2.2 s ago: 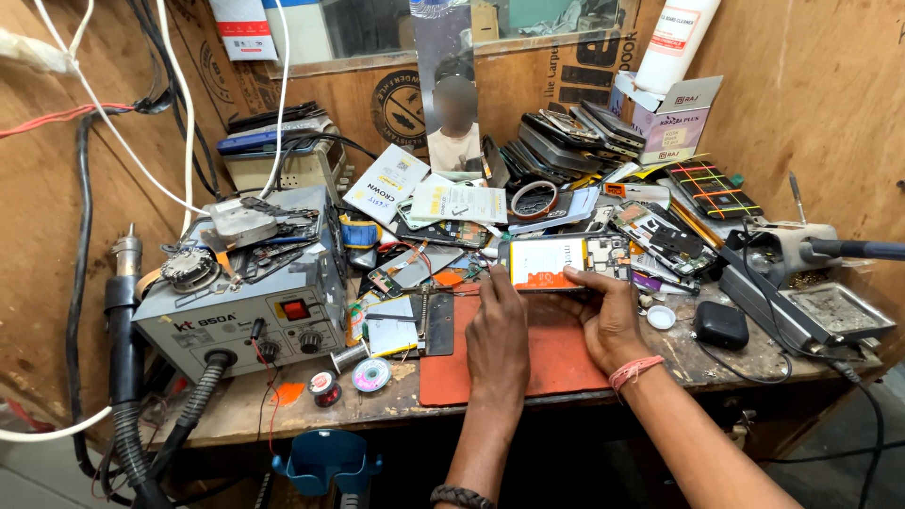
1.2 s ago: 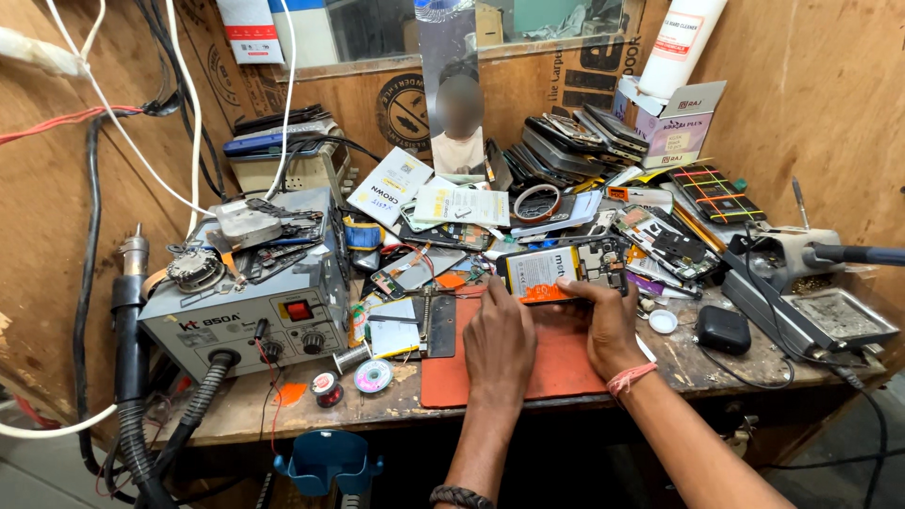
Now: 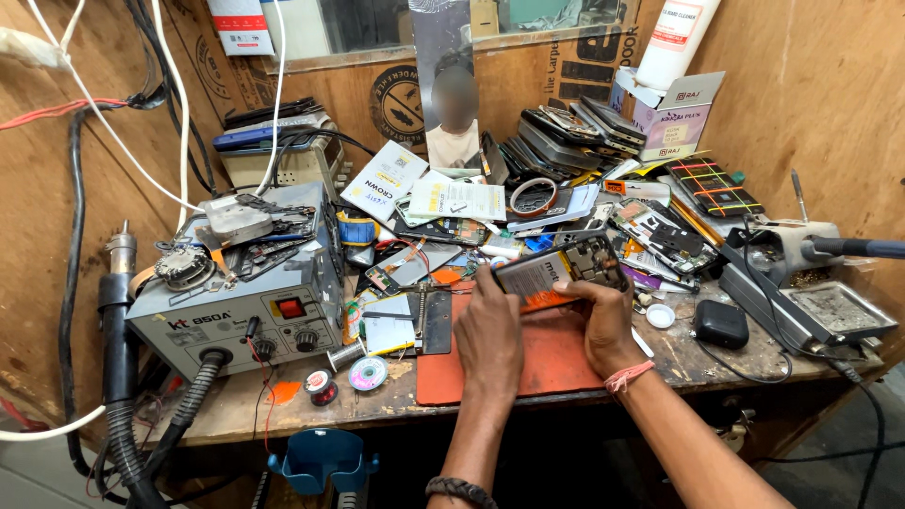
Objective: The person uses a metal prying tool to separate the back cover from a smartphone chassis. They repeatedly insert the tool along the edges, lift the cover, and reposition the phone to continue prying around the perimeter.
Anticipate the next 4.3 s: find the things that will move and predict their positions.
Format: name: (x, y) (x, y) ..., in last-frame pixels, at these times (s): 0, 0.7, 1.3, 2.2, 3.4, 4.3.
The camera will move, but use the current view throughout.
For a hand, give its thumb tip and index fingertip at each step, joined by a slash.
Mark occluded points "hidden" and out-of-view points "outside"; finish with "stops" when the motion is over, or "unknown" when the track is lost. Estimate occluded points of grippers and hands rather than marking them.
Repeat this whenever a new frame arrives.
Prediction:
opened smartphone with white and orange battery: (557, 270) (571, 270) (567, 273) (530, 317) stops
small black phone part: hidden (481, 281) (473, 280) (476, 309) (457, 295) hidden
left hand: (507, 292)/(482, 269) (489, 288)/(488, 273) (468, 279)/(486, 273) (457, 286)/(456, 266) (456, 292)/(464, 277) (512, 312)/(510, 286)
right hand: (566, 284)/(566, 274) (576, 272)/(576, 274) (580, 267)/(580, 265) (535, 299)/(558, 259) (524, 290)/(534, 282) (540, 296)/(540, 281)

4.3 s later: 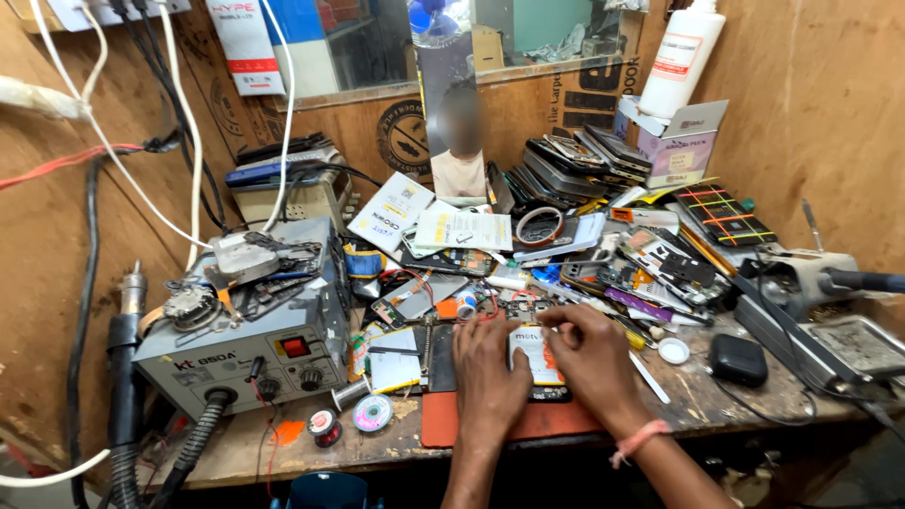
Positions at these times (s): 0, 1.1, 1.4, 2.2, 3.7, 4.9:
opened smartphone with white and orange battery: (537, 353) (532, 352) (532, 352) (532, 353) (543, 336) (545, 341)
left hand: (518, 349)/(515, 322) (499, 347)/(514, 327) (503, 351)/(516, 327) (487, 320)/(490, 329) (501, 336)/(494, 313) (507, 344)/(502, 328)
right hand: (546, 333)/(545, 317) (613, 318)/(620, 307) (599, 321)/(603, 310) (516, 369)/(560, 330) (567, 330)/(572, 301) (572, 338)/(571, 310)

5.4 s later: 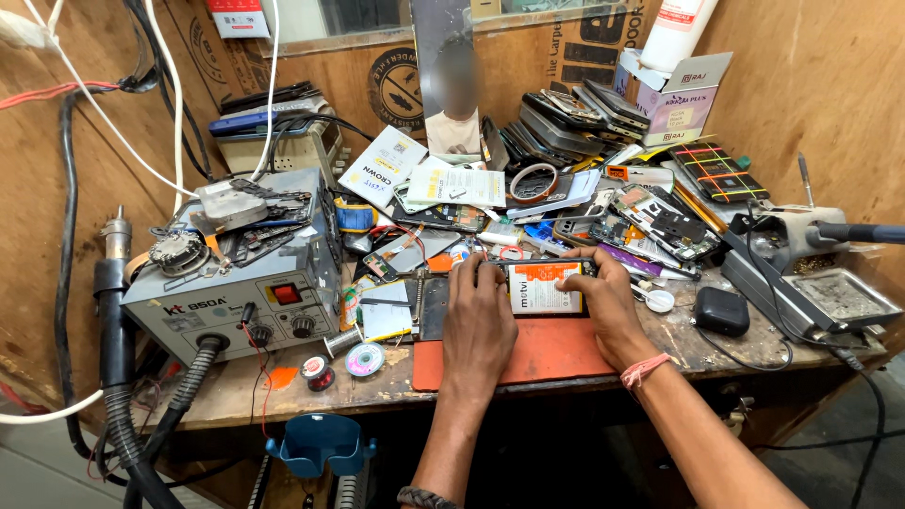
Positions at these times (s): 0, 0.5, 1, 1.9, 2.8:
left hand: (502, 288)/(498, 280) (502, 288)/(497, 279) (505, 284)/(494, 275) (500, 287)/(487, 260) (513, 284)/(499, 281)

